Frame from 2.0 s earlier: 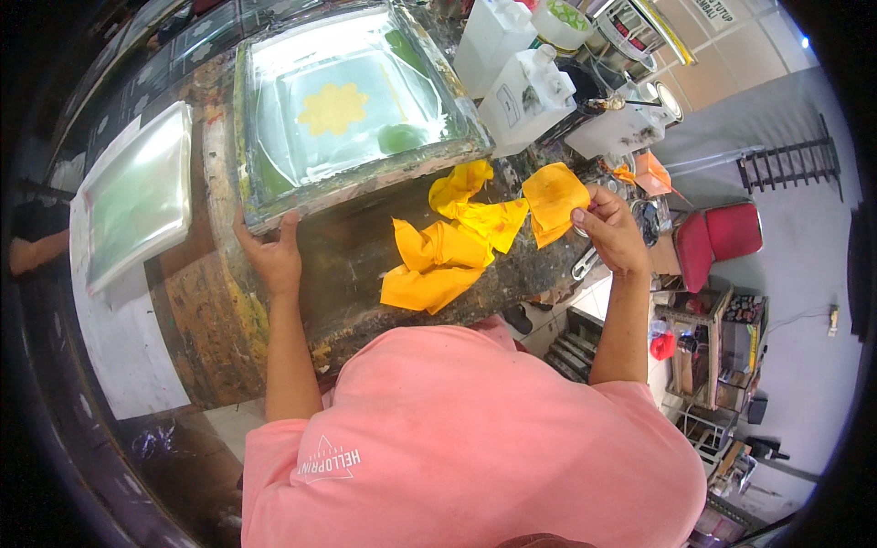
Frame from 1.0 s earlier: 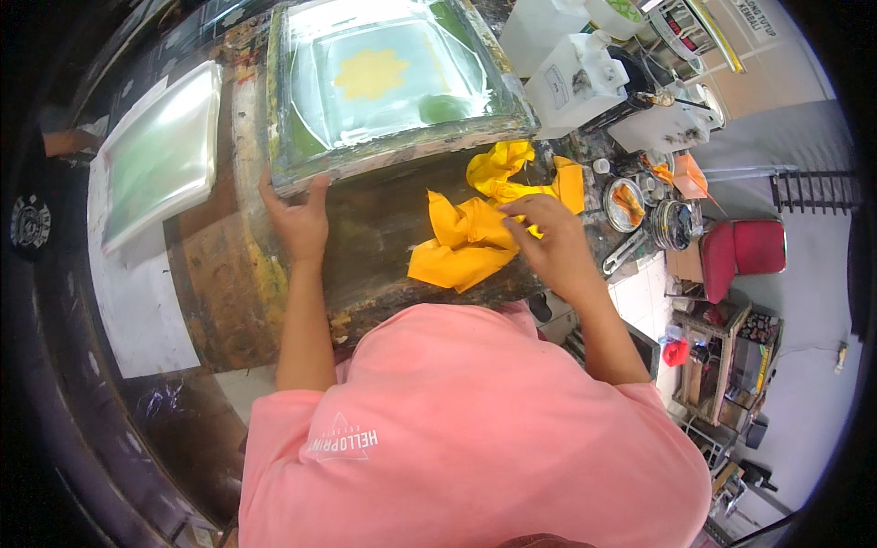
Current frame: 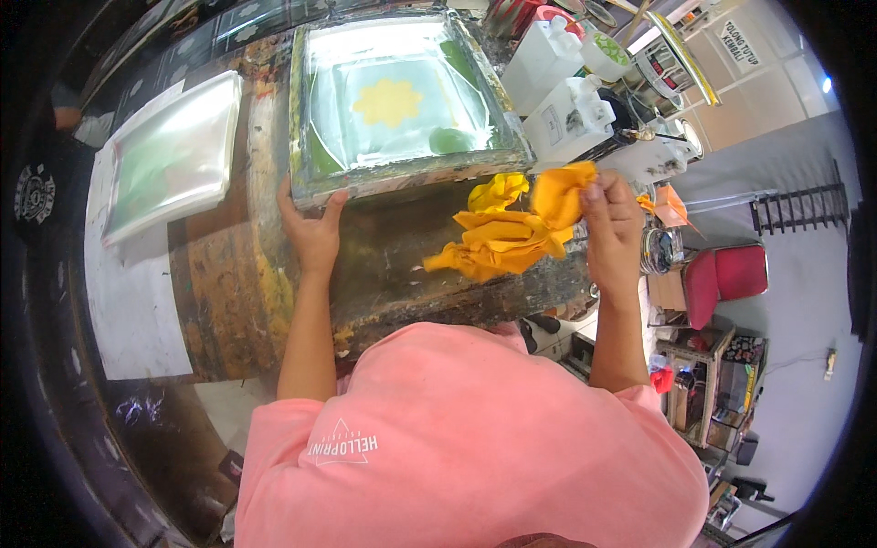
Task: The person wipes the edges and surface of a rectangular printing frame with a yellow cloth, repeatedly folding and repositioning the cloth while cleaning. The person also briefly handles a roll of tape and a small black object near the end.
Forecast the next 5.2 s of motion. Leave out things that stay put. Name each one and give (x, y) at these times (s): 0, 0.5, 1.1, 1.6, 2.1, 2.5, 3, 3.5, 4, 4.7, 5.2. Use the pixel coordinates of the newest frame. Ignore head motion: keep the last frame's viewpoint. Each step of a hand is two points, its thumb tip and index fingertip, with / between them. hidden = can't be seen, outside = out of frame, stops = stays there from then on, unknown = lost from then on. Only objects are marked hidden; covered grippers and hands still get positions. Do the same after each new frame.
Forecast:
long yellow cloth strip: (548, 205) (546, 203) (549, 208) (539, 225) (534, 231) (546, 220) (550, 221) (570, 235) (581, 169) (566, 164) (563, 173)
right hand: (579, 189)/(574, 191) (582, 193)/(579, 182) (574, 208)/(575, 191) (569, 231)/(563, 220) (564, 246)/(557, 233) (569, 219)/(574, 202) (587, 211)/(589, 198) (613, 207)/(615, 210) (627, 98)/(634, 93) (603, 89)/(605, 78) (564, 114)/(595, 81)

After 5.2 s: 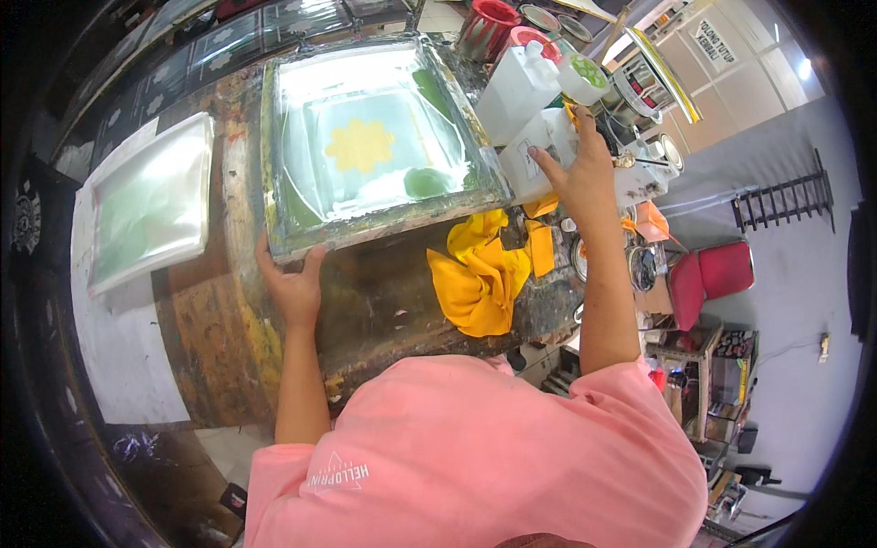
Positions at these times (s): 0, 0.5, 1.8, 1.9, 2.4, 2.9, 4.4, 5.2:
long yellow cloth strip: (543, 207) (588, 211) (662, 252) (662, 252) (672, 259) (554, 245) (582, 200) (504, 226)
white labelled plastic jug: (540, 153) (591, 156) (747, 233) (746, 232) (700, 195) (550, 188) (548, 138) (548, 138)
right hand: (542, 146)/(573, 109) (628, 148)/(672, 122) (716, 260)/(718, 248) (717, 261)/(719, 248) (749, 249)/(753, 236) (567, 173)/(589, 130) (659, 169)/(637, 149) (437, 182)/(439, 181)

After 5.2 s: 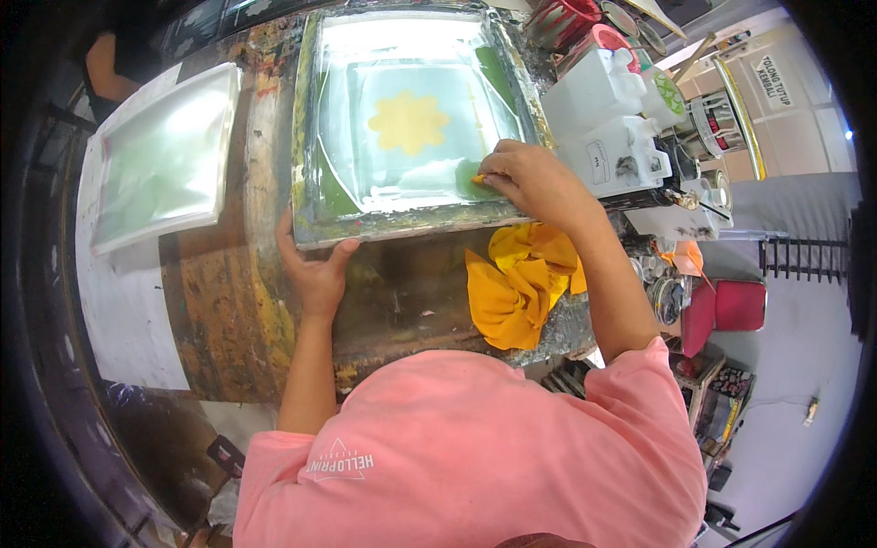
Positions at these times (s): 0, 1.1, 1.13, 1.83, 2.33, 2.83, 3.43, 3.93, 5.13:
rectangular screen printing frame: (415, 126) (415, 128) (416, 127) (416, 126) (418, 126) (415, 127) (420, 123) (429, 112) (428, 119)
long yellow cloth strip: (552, 241) (553, 238) (554, 235) (553, 232) (552, 232) (547, 234) (556, 239) (493, 243) (481, 254)
left hand: (355, 239)/(295, 207) (355, 245)/(293, 212) (355, 244)/(292, 212) (355, 242)/(290, 209) (352, 240)/(288, 210) (351, 238)/(287, 209) (345, 232)/(287, 204) (323, 208)/(263, 185) (335, 229)/(269, 200)
right hand: (489, 179)/(491, 177) (485, 192)/(485, 187) (487, 187)/(487, 182) (490, 174)/(490, 167) (495, 179)/(494, 173) (478, 181)/(480, 173) (535, 186)/(533, 177) (492, 213)/(488, 210) (500, 187)/(489, 184)

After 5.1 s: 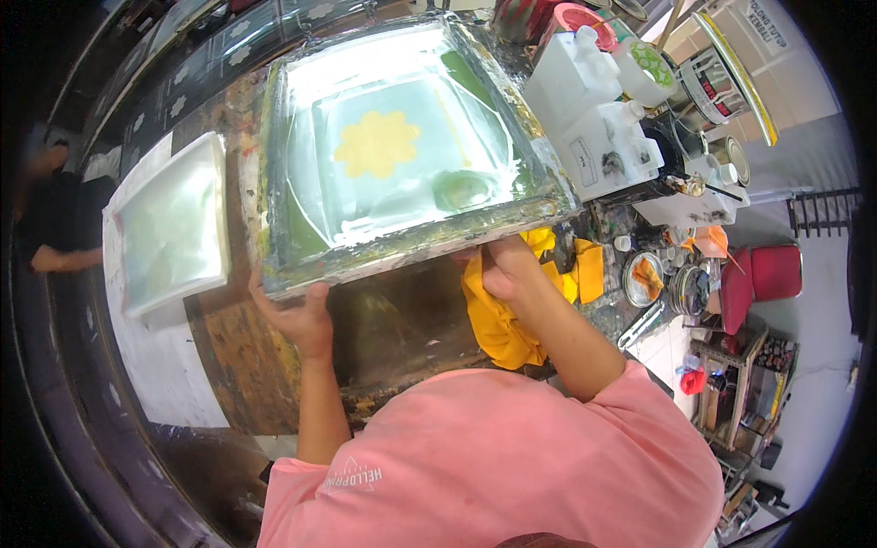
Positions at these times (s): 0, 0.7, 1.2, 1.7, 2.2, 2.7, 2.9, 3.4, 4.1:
long yellow cloth strip: (477, 277) (492, 290) (532, 282) (539, 285) (483, 262) (477, 272) (485, 275) (492, 274) (475, 268)
left hand: (322, 278)/(264, 256) (335, 272)/(284, 256) (340, 267)/(291, 249) (338, 264)/(288, 248) (321, 259)/(270, 242) (324, 274)/(267, 253) stops
right hand: (487, 204)/(476, 202) (497, 289)/(488, 269) (542, 289)/(535, 258) (549, 286)/(539, 263) (488, 240)/(479, 234) (485, 195)/(474, 186) (504, 214)/(487, 205) (507, 206)/(489, 196) (485, 201)/(473, 193)

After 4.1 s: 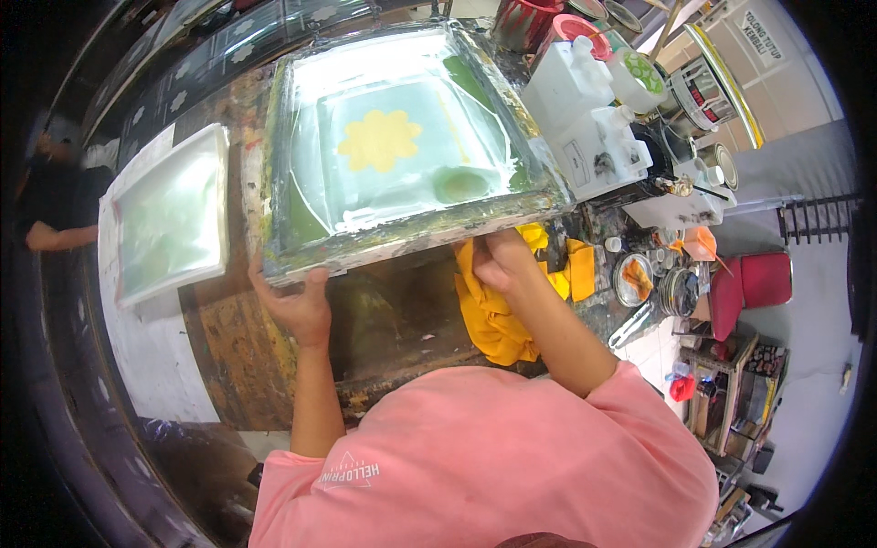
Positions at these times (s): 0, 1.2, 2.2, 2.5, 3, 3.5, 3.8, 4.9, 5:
long yellow cloth strip: (470, 266) (564, 283) (548, 295) (566, 286) (561, 286) (565, 274) (559, 294) (542, 282) (541, 278)
left hand: (321, 264)/(266, 243) (335, 259)/(287, 242) stops
right hand: (481, 201)/(470, 194) (588, 274)/(581, 265) (554, 286)/(558, 280) (598, 283)/(588, 275) (605, 289)/(585, 265) (562, 310)/(567, 269) (576, 297)/(583, 304) (555, 273)/(561, 253) (553, 271)/(559, 247)

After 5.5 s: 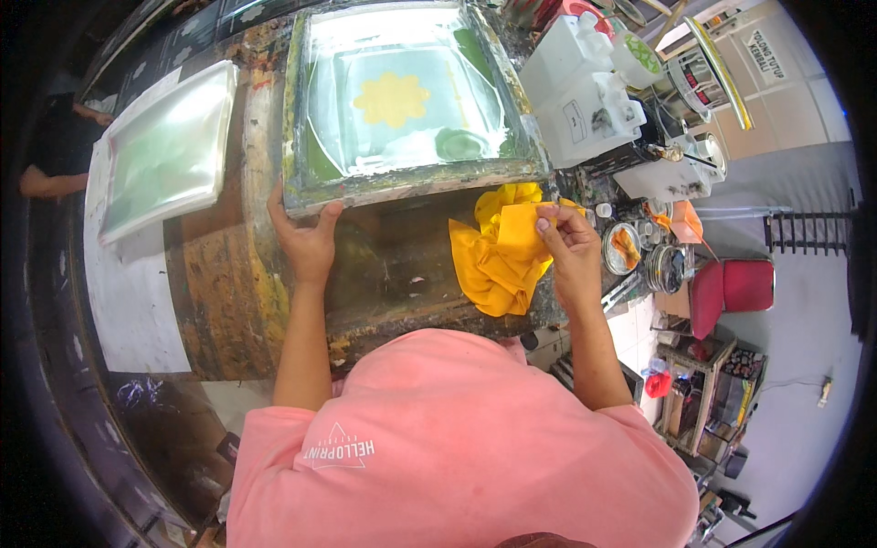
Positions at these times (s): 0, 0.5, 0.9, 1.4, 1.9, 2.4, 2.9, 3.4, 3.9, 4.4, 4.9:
long yellow cloth strip: (522, 230) (527, 241) (542, 241) (511, 140) (466, 146) (471, 148) (471, 160) (455, 150) (474, 153) (460, 156) (463, 148)
left hand: (339, 201)/(285, 179) (340, 200)/(288, 179) (338, 200)/(287, 180) (344, 206)/(287, 181) (347, 215)/(287, 186) stops
right hand: (536, 228)/(541, 202) (543, 234)/(547, 224) (558, 218)/(564, 221) (515, 150)/(510, 138) (479, 142)/(470, 141) stops

